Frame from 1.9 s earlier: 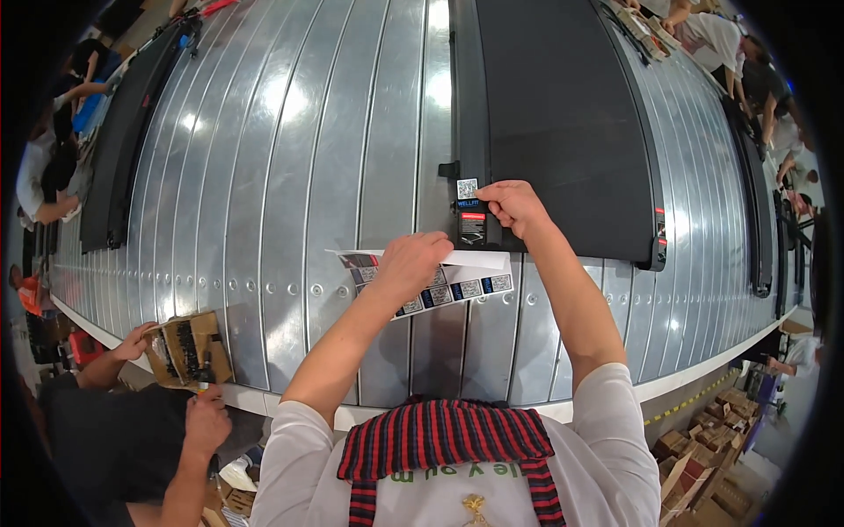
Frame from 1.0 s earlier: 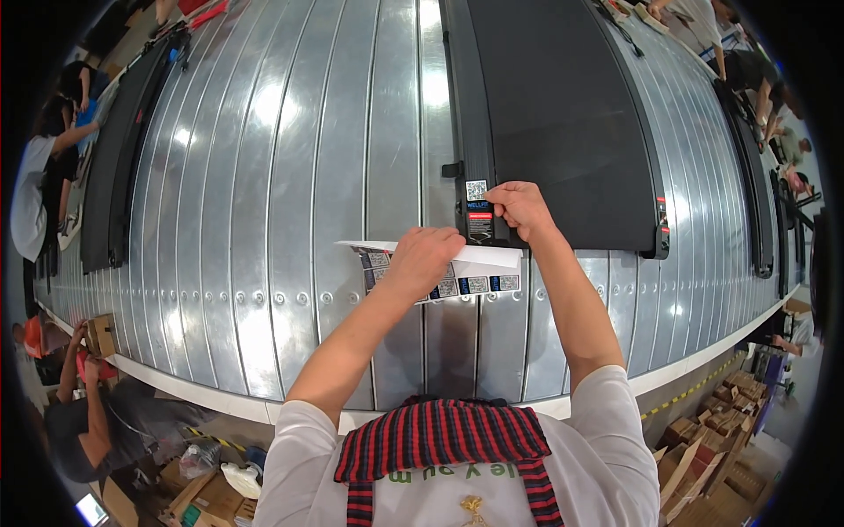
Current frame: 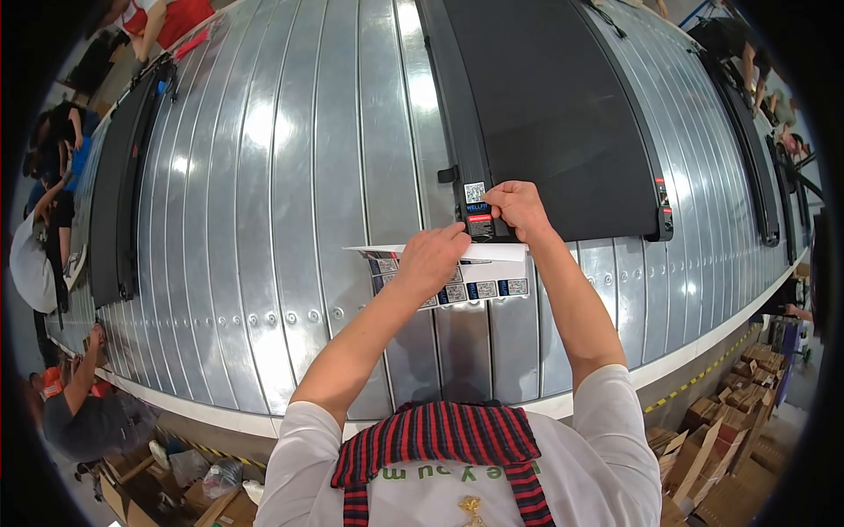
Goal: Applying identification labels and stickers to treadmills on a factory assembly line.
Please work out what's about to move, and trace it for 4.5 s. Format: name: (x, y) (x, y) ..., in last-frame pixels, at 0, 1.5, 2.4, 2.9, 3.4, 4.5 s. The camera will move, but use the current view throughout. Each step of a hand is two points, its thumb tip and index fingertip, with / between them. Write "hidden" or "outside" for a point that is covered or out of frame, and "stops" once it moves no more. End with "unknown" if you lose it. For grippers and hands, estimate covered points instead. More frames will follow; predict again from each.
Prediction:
white sticker backing sheet: (459, 274) (446, 273) (442, 272) (441, 272) (441, 272) (323, 370)
red and black warning sticker: hidden (381, 241) (374, 241) (374, 241) (373, 242) (329, 428)
left hand: (456, 249)/(457, 246) (458, 243)/(459, 240) (456, 243)/(455, 242) (456, 243)/(454, 242) (455, 244)/(453, 243) (293, 384)/(289, 364)
right hand: (485, 195)/(487, 199) (491, 198)/(491, 201) (489, 198)/(491, 201) (489, 197)/(491, 199) (490, 198)/(491, 200) (461, 194)/(479, 174)

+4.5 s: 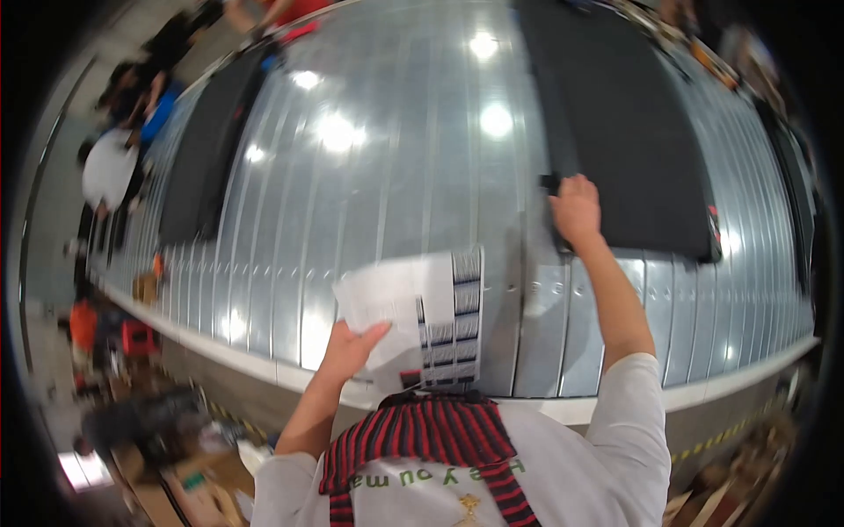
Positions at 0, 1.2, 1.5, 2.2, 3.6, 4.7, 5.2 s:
white sticker backing sheet: (419, 320) (289, 302) (293, 304) (279, 313) (266, 281) (400, 373) (457, 388)
red and black warning sticker: (410, 379) (316, 321) (299, 305) hidden (256, 331) (418, 315) (450, 321)
left hand: (388, 328)/(385, 311) (282, 315)/(297, 298) (269, 294)/(286, 284) (288, 328)/(302, 316) (265, 298)/(281, 293) (357, 384)/(362, 377) (406, 394)/(415, 385)
right hand: (554, 197)/(569, 183) (312, 295)/(319, 288) (297, 311)/(303, 298) (315, 328)/(315, 320) (263, 326)/(248, 318) (435, 347)/(435, 318) (464, 323)/(467, 323)

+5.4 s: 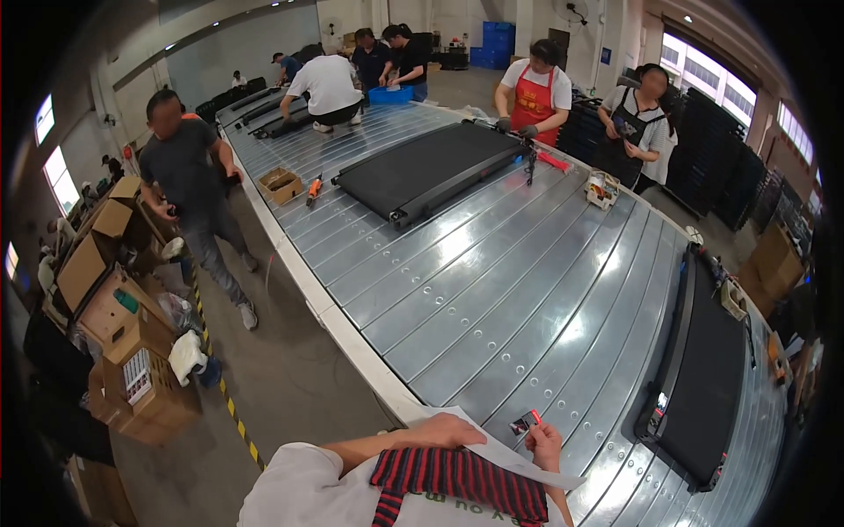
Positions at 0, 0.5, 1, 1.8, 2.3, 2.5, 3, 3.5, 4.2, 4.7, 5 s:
white sticker backing sheet: (504, 452) (499, 441) (491, 435) (480, 427) (472, 417) (468, 415) (465, 413) (459, 411) (417, 414) (380, 426) (399, 450)
red and black warning sticker: (526, 423) (527, 429) (520, 416) (515, 415) (509, 420) (503, 415) (496, 408) (494, 400) (469, 399) (442, 415) (446, 409)
left hand: (464, 445)/(485, 440) (463, 436)/(483, 433) (454, 429)/(475, 427) (448, 426)/(465, 422) (444, 416)/(458, 415) (441, 413)/(455, 414) (436, 411)/(452, 410) (431, 408)/(445, 407) (387, 410)/(403, 408) (355, 432)/(371, 431) (367, 436)/(383, 434)
right hand: (535, 426)/(534, 431) (535, 430)/(534, 436) (529, 419)/(530, 424) (523, 418)/(524, 423) (520, 418)/(520, 423) (515, 414)/(515, 419) (504, 409)/(504, 414) (501, 402)/(503, 408) (478, 402)/(479, 409) (451, 420)/(450, 426) (456, 413)/(457, 419)

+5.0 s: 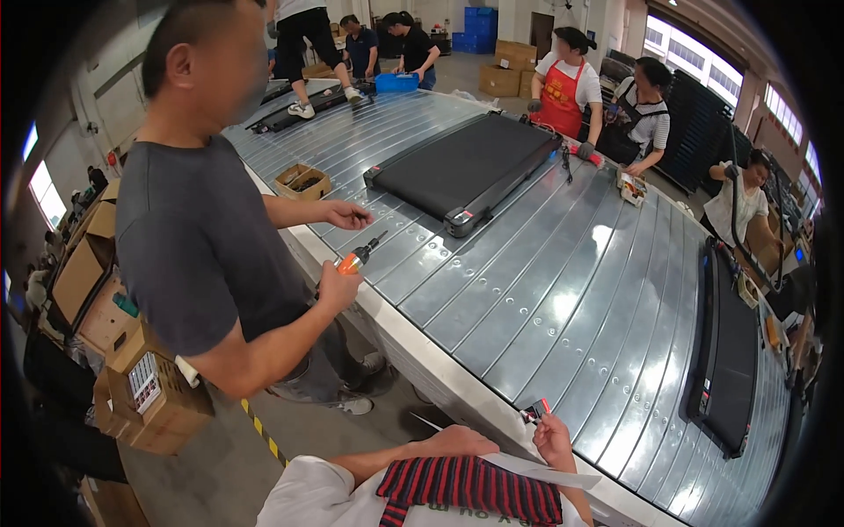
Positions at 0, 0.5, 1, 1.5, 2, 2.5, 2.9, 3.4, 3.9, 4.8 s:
white sticker backing sheet: (517, 464) (606, 471) (622, 472) (615, 470) (616, 466) (617, 465) (614, 463) (607, 458) (603, 456) (591, 451)
red and black warning sticker: (535, 412) (608, 422) (615, 426) (609, 425) (609, 423) (608, 422) (606, 420) (600, 416) (598, 414) (587, 412)
left hand: (481, 456)/(495, 450) (569, 469)/(577, 463) (592, 469)/(592, 466) (590, 470)/(593, 464) (588, 465)/(591, 459) (590, 463)/(593, 459) (586, 463)/(590, 456) (580, 458)/(583, 452) (575, 456)/(578, 450) (564, 451)/(567, 446)
right hand: (546, 415)/(548, 421) (616, 426)/(617, 429) (625, 429)/(626, 432) (618, 429)/(618, 432) (618, 427)/(617, 429) (617, 426)/(617, 428) (614, 425)/(614, 427) (610, 421)/(609, 424) (607, 419)/(606, 421) (597, 418)/(596, 420)

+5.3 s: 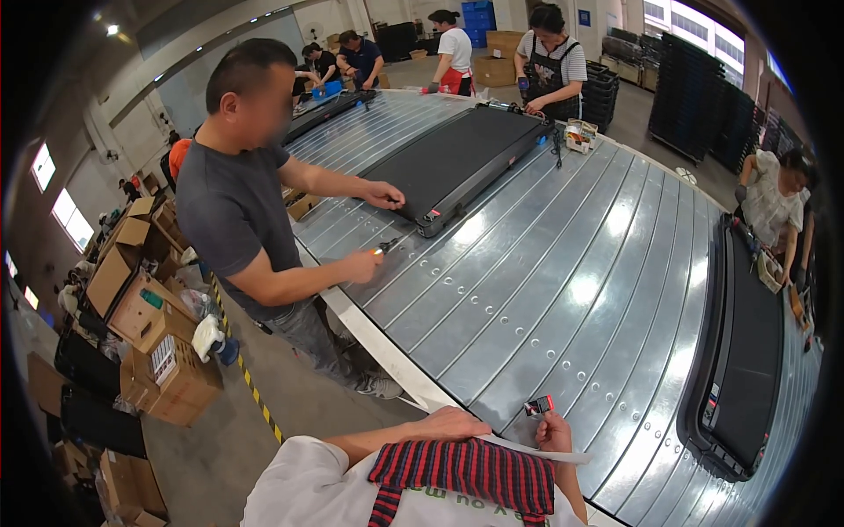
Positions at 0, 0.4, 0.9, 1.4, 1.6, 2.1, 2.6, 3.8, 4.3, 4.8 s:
white sticker backing sheet: (512, 445) (509, 444) (501, 440) (462, 455) (449, 474) (459, 512) (524, 510) (587, 509) (574, 494) (570, 478)
red and black warning sticker: (538, 406) (536, 404) (526, 396) (491, 405) (475, 417) (494, 458) (551, 450) (606, 455) (591, 440) (587, 436)
left hand: (475, 438)/(484, 434) (471, 436)/(481, 433) (459, 437)/(470, 432) (425, 456)/(433, 451) (414, 477)/(424, 472) (424, 515)/(438, 507) (487, 519)/(498, 508) (555, 505)/(556, 500) (538, 489)/(540, 485) (536, 477)/(541, 473)
right hand: (549, 413)/(549, 416) (546, 411)/(546, 414) (538, 402)/(537, 405) (503, 408)/(503, 411) (488, 421)/(488, 426) (507, 463)/(506, 467) (562, 453)/(559, 460) (617, 457)/(614, 462) (603, 442)/(601, 446) (599, 439)/(596, 444)

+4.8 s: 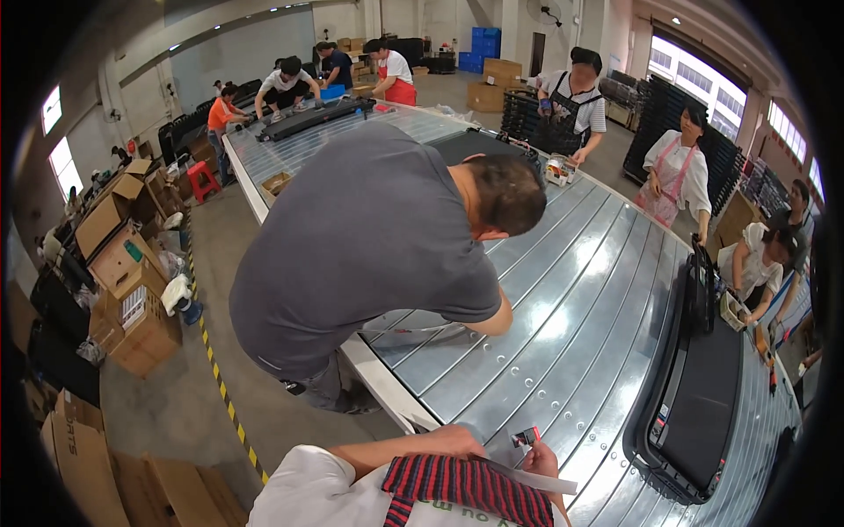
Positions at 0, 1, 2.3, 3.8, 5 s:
white sticker backing sheet: (504, 468) (494, 458) (472, 438) (339, 370) (365, 255)
red and black warning sticker: (526, 437) (513, 430) (492, 418) (389, 374) (422, 273)
left hand: (469, 462)/(474, 458) (455, 451)/(455, 447) (445, 427)/(441, 426) (324, 367)/(327, 367) (359, 249)/(360, 252)
right hand: (538, 442)/(536, 446) (524, 434)/(521, 438) (505, 422)/(502, 427) (399, 376)/(398, 381) (425, 274)/(425, 279)

